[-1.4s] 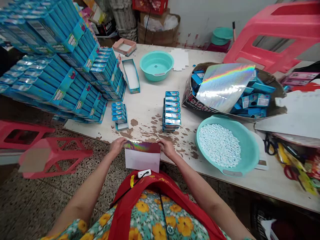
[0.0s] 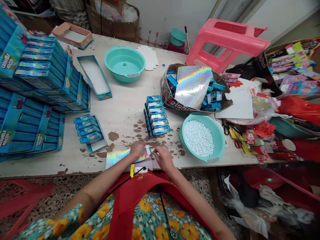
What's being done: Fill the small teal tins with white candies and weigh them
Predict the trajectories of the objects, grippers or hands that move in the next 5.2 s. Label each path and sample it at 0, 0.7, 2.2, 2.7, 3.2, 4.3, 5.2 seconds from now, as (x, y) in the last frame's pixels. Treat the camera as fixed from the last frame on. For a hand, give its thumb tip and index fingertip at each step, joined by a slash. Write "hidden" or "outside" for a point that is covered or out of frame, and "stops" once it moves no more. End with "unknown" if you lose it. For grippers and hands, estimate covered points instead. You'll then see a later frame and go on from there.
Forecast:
holographic sticker sheet with white backing: (127, 159) (134, 156) (134, 156) hidden hidden (128, 160) (129, 159)
full blue tray of candy boxes: (157, 115) (157, 115) (157, 121) (74, 76) (21, 52) (61, 71) (61, 71)
small holographic sticker: (153, 153) (154, 107) hidden hidden hidden hidden hidden
left hand: (145, 145)/(145, 147) (152, 107)/(151, 109) (148, 109)/(145, 105) (15, 22)/(42, 33) outside (128, 145)/(128, 148) (134, 136)/(134, 138)
right hand: (154, 151)/(154, 153) (156, 104)/(157, 107) (162, 106)/(151, 110) (45, 38)/(52, 38) (8, 17)/(35, 31) (140, 146)/(139, 139) (141, 146)/(139, 145)

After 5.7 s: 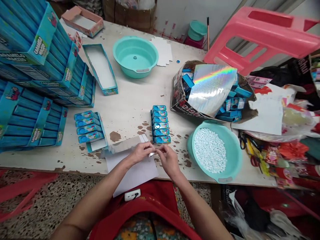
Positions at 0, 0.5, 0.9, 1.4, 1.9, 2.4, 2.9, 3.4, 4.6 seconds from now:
small holographic sticker: (153, 153) (160, 139) (160, 139) hidden hidden hidden hidden hidden hidden
small holographic sticker: hidden hidden hidden hidden hidden hidden (143, 147) (158, 133) hidden
left hand: (154, 149)/(155, 149) (157, 139)/(156, 136) (154, 138)/(155, 134) (128, 136)/(125, 134) (127, 144)/(126, 142) (130, 144)/(132, 145) (133, 141)/(135, 137) (154, 133)/(156, 131) (131, 144)/(132, 146)
right hand: (157, 149)/(157, 152) (166, 138)/(165, 140) (166, 138)/(169, 138) (166, 138)/(168, 137) (156, 140)/(167, 134) (138, 148)/(136, 141) (144, 149)/(144, 151) (164, 132)/(164, 133) (138, 147)/(136, 141)

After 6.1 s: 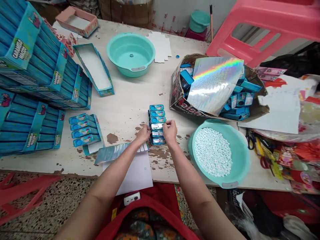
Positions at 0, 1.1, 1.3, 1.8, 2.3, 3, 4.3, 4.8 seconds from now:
small holographic sticker: hidden (135, 149) (143, 141) (155, 118) (154, 119) hidden hidden hidden
left hand: (151, 130)/(151, 129) (127, 141)/(129, 138) (140, 143)/(142, 141) (151, 119)/(152, 115) (148, 119)/(149, 118) (153, 121)/(152, 119) (160, 120)/(159, 121) (151, 118)/(151, 121)
right hand: (165, 124)/(166, 123) (138, 149)/(138, 150) (146, 142)/(147, 144) (160, 118)/(160, 119) (159, 118)/(165, 115) (164, 121)/(165, 119) stops

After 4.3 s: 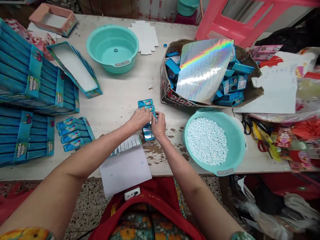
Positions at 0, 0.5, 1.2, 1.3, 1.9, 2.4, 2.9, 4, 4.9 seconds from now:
holographic sticker sheet with white backing: (125, 167) (125, 167) (125, 167) (125, 167) (125, 167) (125, 167) (125, 167) (117, 169) (115, 164)
small holographic sticker: hidden hidden (133, 122) (133, 124) (140, 123) (142, 116) (144, 115) hidden hidden
left hand: (147, 115)/(148, 116) (138, 114)/(139, 117) (133, 126)/(133, 127) (134, 129)/(134, 127) (139, 128)/(138, 130) (139, 116)/(138, 114) (135, 120)/(139, 117) (110, 144)/(113, 145) (128, 123)/(132, 123)
right hand: (154, 115)/(155, 112) (152, 115)/(153, 112) (137, 118)/(137, 122) (135, 120)/(136, 123) (144, 122)/(145, 125) (149, 112)/(149, 114) (152, 112)/(153, 113) (118, 148)/(115, 140) (137, 120)/(140, 122)

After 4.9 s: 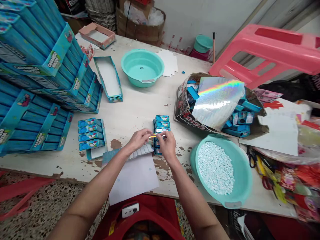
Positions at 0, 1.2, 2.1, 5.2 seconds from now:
left hand: (150, 135)/(152, 135) (124, 152)/(128, 148) (134, 141)/(136, 135) outside
right hand: (159, 134)/(160, 136) (131, 152)/(127, 147) (144, 143)/(143, 145) (111, 112)/(114, 113)

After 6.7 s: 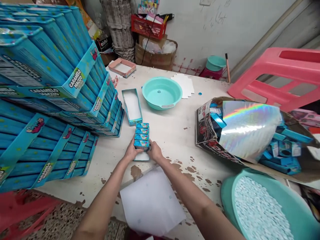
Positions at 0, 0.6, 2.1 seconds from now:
holographic sticker sheet with white backing: (151, 201) (147, 198) (250, 129)
partly filled blue tray of candy boxes: (142, 140) (130, 139) (130, 139)
left hand: (143, 149)/(136, 134) (129, 170)/(125, 164) unknown
right hand: (149, 151)/(148, 140) (145, 169)/(143, 155) outside

